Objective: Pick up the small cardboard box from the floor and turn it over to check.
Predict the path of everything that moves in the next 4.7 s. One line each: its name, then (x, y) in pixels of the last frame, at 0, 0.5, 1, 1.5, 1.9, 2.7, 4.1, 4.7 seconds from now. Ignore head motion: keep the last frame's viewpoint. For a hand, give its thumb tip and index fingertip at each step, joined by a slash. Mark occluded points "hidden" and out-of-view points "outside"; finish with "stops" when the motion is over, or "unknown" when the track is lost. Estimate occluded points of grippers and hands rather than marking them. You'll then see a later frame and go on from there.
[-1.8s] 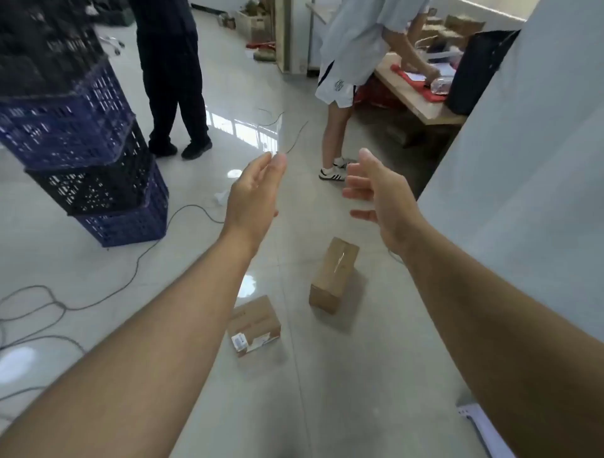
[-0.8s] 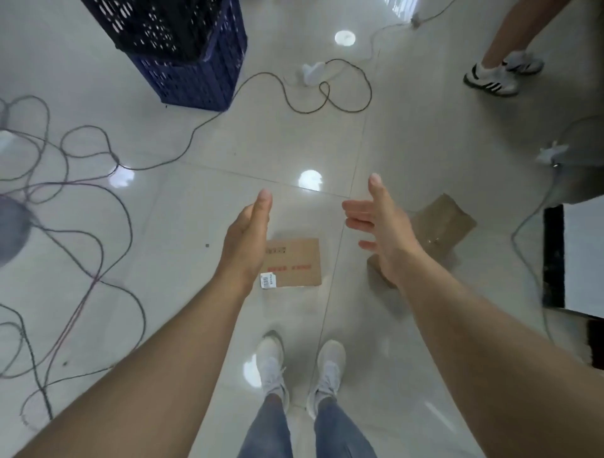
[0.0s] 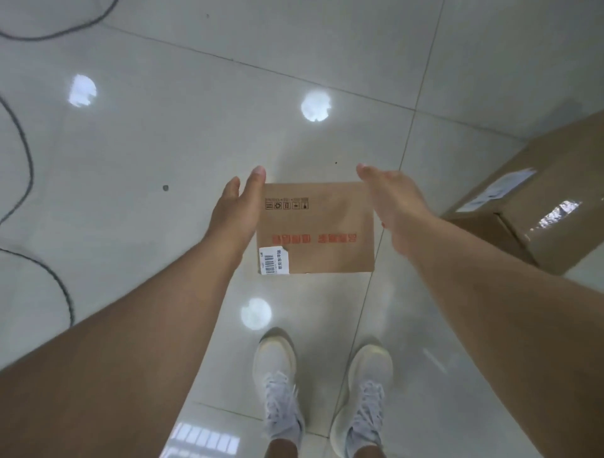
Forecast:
small cardboard box with striped tape: (316, 228) (312, 239) (311, 209) (311, 236) (317, 240) (311, 218) (331, 252) (309, 255)
left hand: (258, 164)/(240, 172) (248, 174)/(259, 201) (263, 225)/(267, 218) (253, 223)/(261, 225) (268, 214)/(271, 220) (256, 257)/(257, 223) (240, 203)/(245, 212) (244, 206)/(246, 225)
right hand: (356, 161)/(365, 179) (355, 178)/(363, 199) (352, 207)/(359, 193) (367, 213)/(360, 222) (356, 212)/(358, 225) (369, 231)/(366, 225) (362, 198)/(356, 218) (388, 207)/(403, 221)

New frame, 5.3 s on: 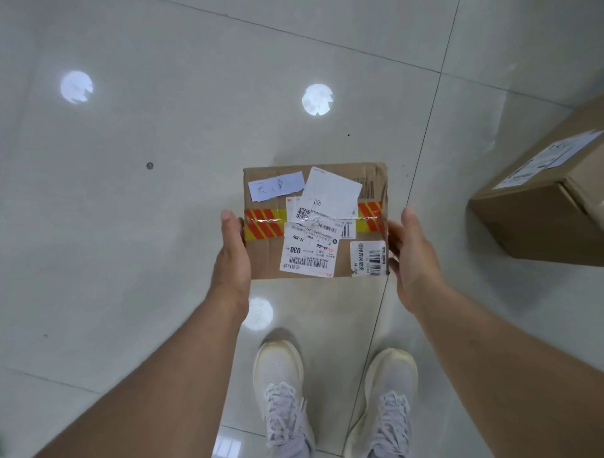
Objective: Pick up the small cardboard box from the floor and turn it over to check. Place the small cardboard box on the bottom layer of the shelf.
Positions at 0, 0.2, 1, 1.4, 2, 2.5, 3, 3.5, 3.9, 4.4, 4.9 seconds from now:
small cardboard box with striped tape: (316, 221) (317, 223) (389, 192) hidden hidden hidden hidden hidden hidden hidden hidden
left hand: (228, 205)/(268, 211) (237, 222)/(272, 231) (176, 139)/(297, 151) unknown
right hand: (404, 208)/(370, 221) (392, 221)/(357, 237) outside/(538, 207) unknown

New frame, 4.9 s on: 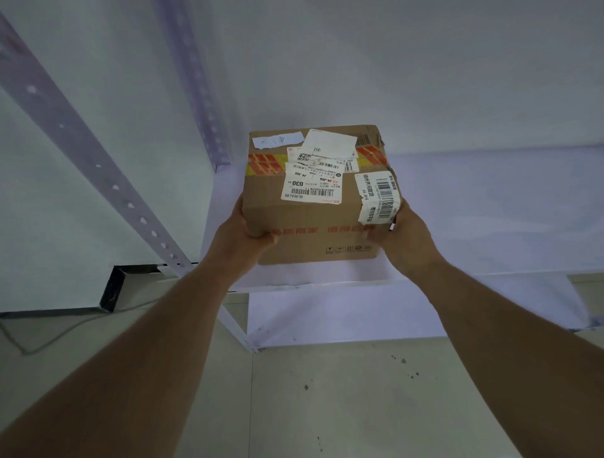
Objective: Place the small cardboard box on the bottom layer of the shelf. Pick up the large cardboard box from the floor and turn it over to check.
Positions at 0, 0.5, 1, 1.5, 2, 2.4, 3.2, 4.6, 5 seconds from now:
left hand: (277, 234)/(259, 197) (277, 267)/(225, 232) outside unknown
right hand: (369, 237)/(372, 202) (363, 263)/(405, 225) outside outside outside outside outside outside outside

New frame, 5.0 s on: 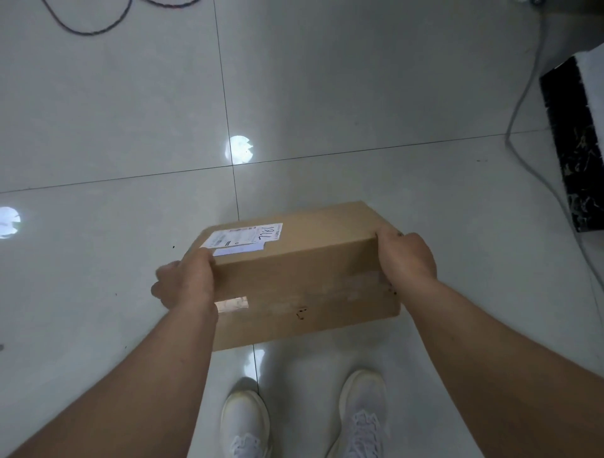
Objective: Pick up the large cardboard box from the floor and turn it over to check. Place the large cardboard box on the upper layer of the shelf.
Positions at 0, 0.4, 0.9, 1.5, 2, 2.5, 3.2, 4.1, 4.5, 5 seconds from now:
large long cardboard box: (297, 272) (298, 248) (294, 258) (293, 262) (295, 197) hidden hidden hidden hidden hidden
left hand: (205, 260)/(189, 265) (200, 286)/(186, 261) (204, 267)/(200, 271) (171, 271)/(205, 270) outside/(134, 187) unknown
right hand: (388, 227)/(398, 244) (396, 278)/(396, 269) (377, 251)/(384, 263) (404, 248)/(397, 264) (545, 198)/(489, 216) unknown

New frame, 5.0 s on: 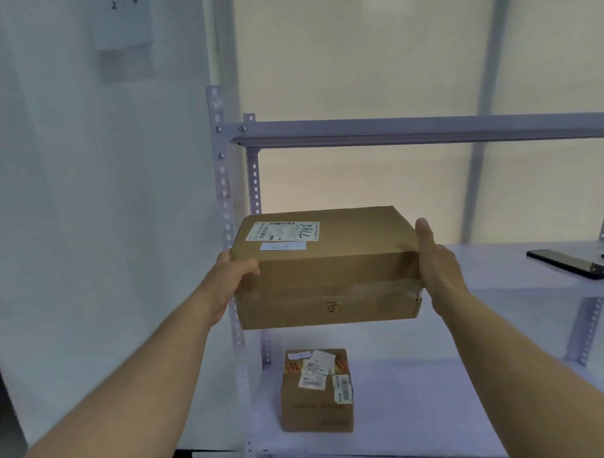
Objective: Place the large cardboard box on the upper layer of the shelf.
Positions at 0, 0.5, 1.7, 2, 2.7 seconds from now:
large long cardboard box: (327, 266) (334, 250) (327, 243) stops
left hand: (260, 271)/(257, 252) (289, 252)/(270, 239) (286, 261)/(266, 245) (288, 257)/(255, 227) (287, 236)/(258, 219)
right hand: (424, 218)/(409, 250) (386, 223)/(394, 236) (371, 255)/(384, 244) (370, 249)/(394, 228) (374, 238)/(400, 218)

